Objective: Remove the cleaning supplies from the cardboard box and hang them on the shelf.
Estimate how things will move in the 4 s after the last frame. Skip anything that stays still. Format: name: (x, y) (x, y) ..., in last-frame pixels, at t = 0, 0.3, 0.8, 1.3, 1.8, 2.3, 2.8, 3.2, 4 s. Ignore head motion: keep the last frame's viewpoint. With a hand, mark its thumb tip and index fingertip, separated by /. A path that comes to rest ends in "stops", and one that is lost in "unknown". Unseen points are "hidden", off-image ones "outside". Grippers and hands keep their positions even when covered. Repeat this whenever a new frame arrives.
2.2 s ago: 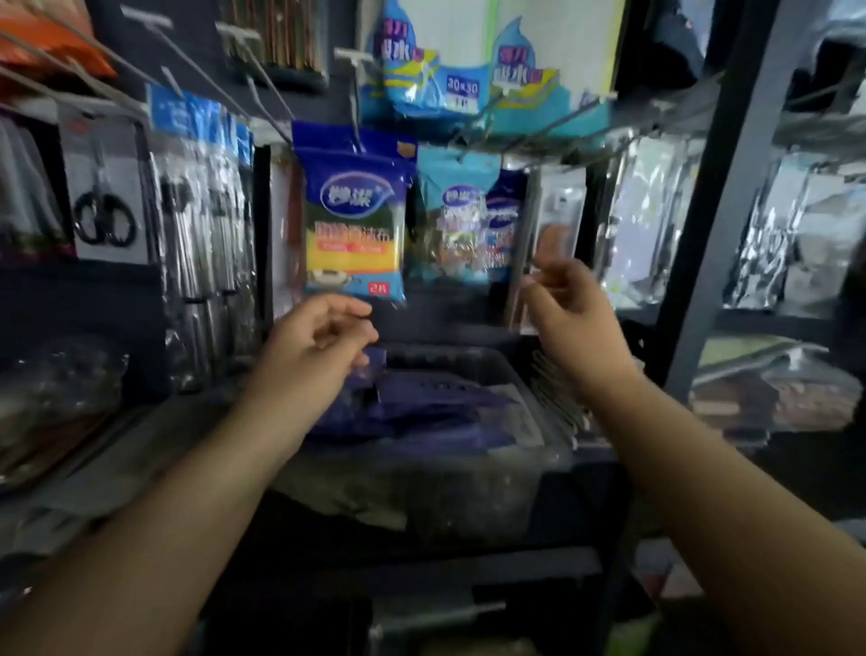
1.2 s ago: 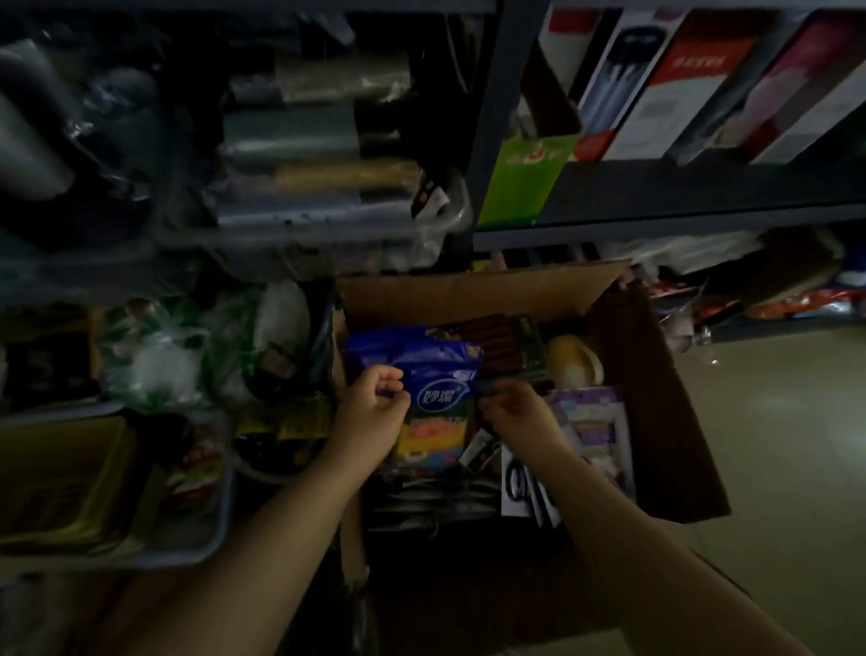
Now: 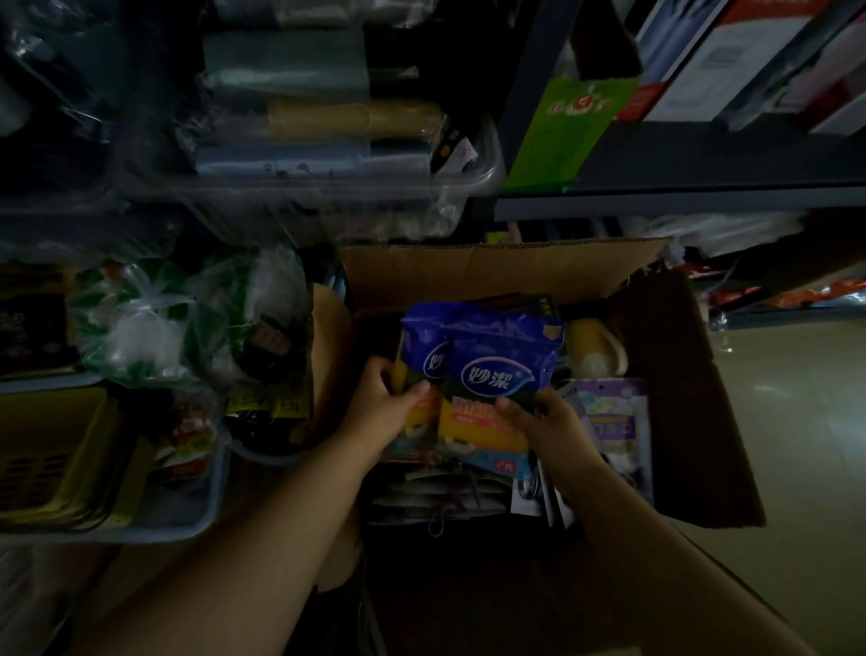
blue and yellow scouring pad pack: (494, 395) (520, 331) hidden hidden hidden hidden hidden hidden hidden
blue and yellow scouring pad pack: (425, 379) (394, 304) hidden hidden hidden hidden hidden hidden hidden
left hand: (426, 377)/(404, 366) (389, 294)/(370, 274) outside unknown
right hand: (497, 397)/(505, 388) (536, 344)/(531, 310) outside unknown

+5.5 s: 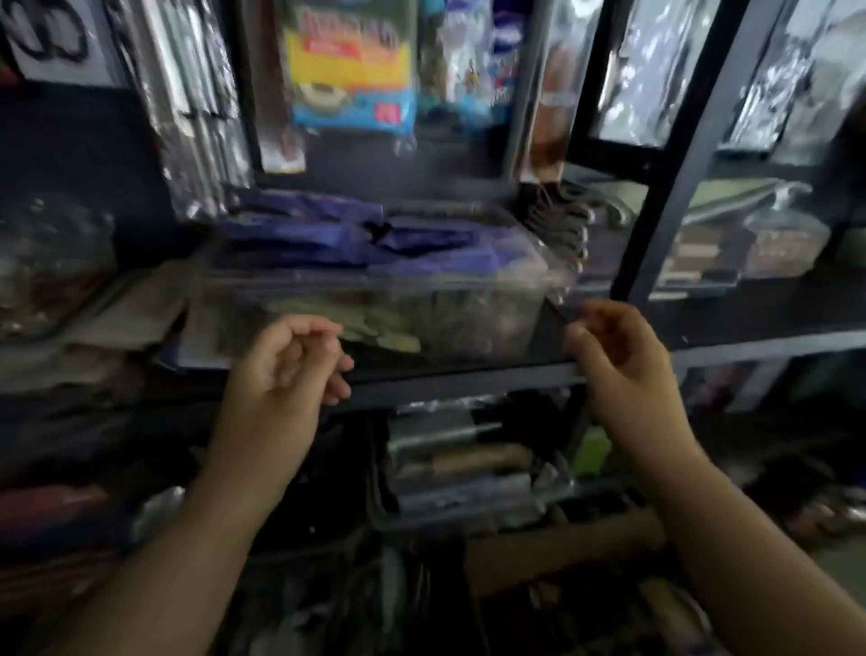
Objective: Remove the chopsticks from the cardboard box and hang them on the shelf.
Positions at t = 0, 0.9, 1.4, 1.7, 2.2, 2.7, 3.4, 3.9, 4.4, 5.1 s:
pack of brown chopsticks: hidden (580, 608) (561, 602) (571, 602) (676, 647) (697, 646) (706, 494) (596, 300) outside outside
pack of brown chopsticks: hidden hidden hidden hidden outside (595, 644) (608, 516) (311, 306) outside outside
left hand: (334, 335)/(342, 337) outside (524, 649)/(525, 647) (518, 643)/(525, 639) (625, 625)/(614, 622) (619, 640)/(594, 620) (644, 542)/(596, 476) (235, 249)/(257, 267) unknown
right hand: (570, 326)/(574, 310) outside (557, 612)/(569, 651) (563, 607)/(581, 634) (683, 638)/(662, 615) (702, 599)/(686, 595) (751, 462)/(715, 436) (671, 219)/(616, 198) outside unknown

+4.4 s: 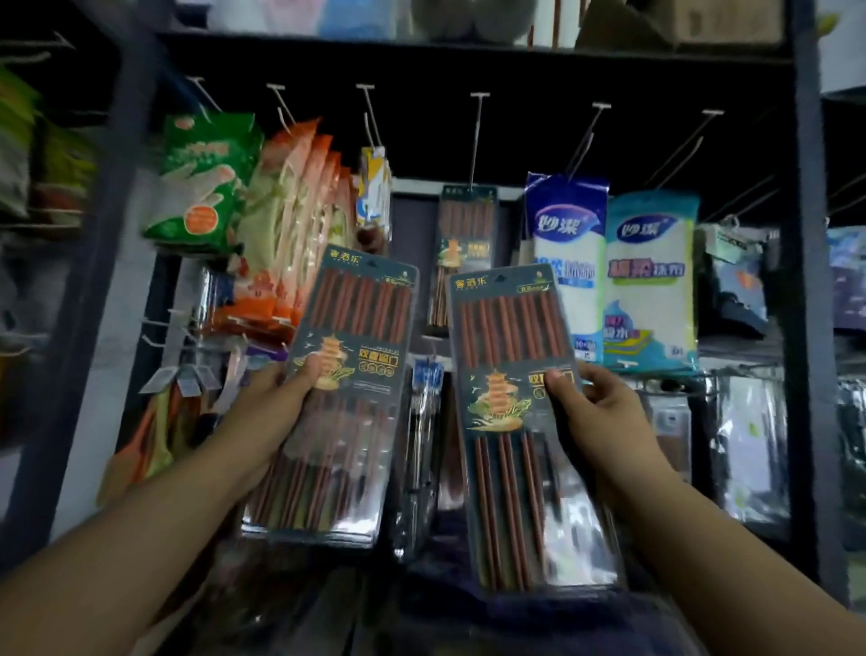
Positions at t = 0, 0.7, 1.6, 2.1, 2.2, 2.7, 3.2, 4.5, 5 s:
pack of brown chopsticks: (525, 422) (500, 270) (477, 226) (475, 246) (477, 248) (469, 258) (467, 261) (455, 319) (455, 319)
pack of brown chopsticks: (338, 395) (361, 312) (372, 290) (371, 291) (366, 295) (369, 279) (385, 299) (405, 250) (470, 231)
left hand: (317, 351)/(323, 364) (348, 268)/(344, 273) (362, 252)/(344, 255) (353, 252)/(335, 256) (346, 257)/(329, 262) (345, 240)/(342, 255) (360, 269)/(368, 286) (387, 198)/(389, 222) (381, 304)/(379, 308)
right hand: (554, 369)/(561, 368) (512, 219)/(515, 218) (499, 187)/(514, 185) (494, 210)/(503, 207) (494, 216)/(506, 210) (489, 237)/(507, 225) (485, 261)/(503, 224) (427, 237)/(432, 251) (485, 212)/(479, 224)

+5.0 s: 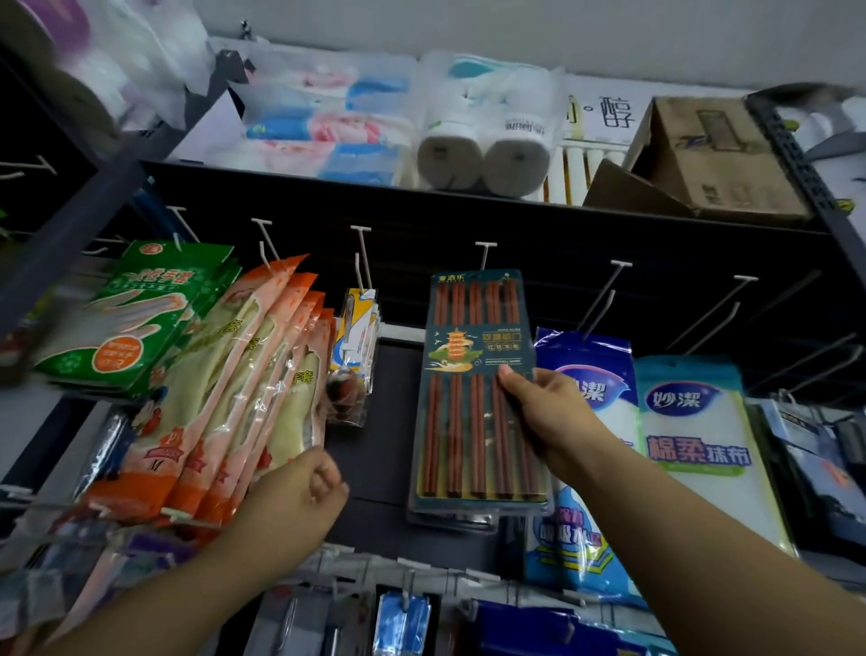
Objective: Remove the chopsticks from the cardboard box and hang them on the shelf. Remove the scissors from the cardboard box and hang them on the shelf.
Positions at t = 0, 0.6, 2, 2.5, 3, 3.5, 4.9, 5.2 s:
pack of brown chopsticks: (478, 390) (460, 384) (456, 423) (455, 456) hidden hidden hidden hidden
left hand: (340, 489)/(334, 496) (296, 518)/(323, 520) (297, 515)/(318, 525) (297, 521)/(311, 510) unknown
right hand: (497, 365)/(489, 379) (484, 362)/(480, 377) (487, 446)/(511, 414) (639, 509)/(631, 485) unknown

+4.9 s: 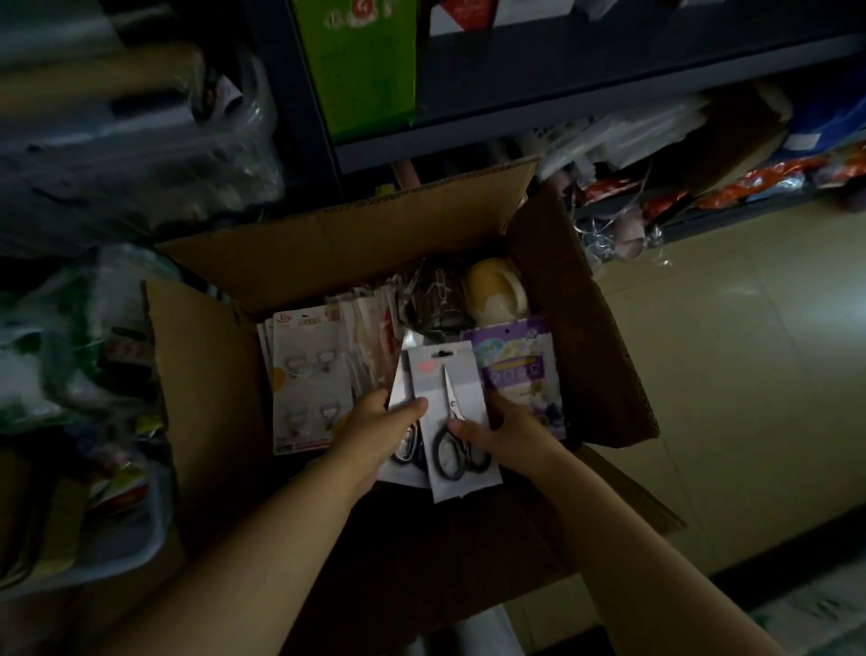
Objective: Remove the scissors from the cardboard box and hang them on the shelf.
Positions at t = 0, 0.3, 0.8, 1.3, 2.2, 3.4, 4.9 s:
black scissors on white card: (453, 419) (450, 395) (449, 390) (433, 400) (434, 384) hidden hidden
black scissors on white card: hidden hidden (404, 378) (379, 384) (323, 400) hidden hidden
black scissors on white card: (403, 413) (395, 388) (367, 387) (374, 395) (259, 397) hidden hidden
left hand: (427, 395)/(424, 387) (409, 381)/(418, 387) (402, 400)/(405, 375) (421, 421)/(419, 387) (325, 442)/(339, 384) unknown
right hand: (449, 419)/(460, 405) (445, 402)/(440, 393) (443, 399)/(444, 375) (428, 405)/(430, 380) (429, 391)/(432, 367) unknown

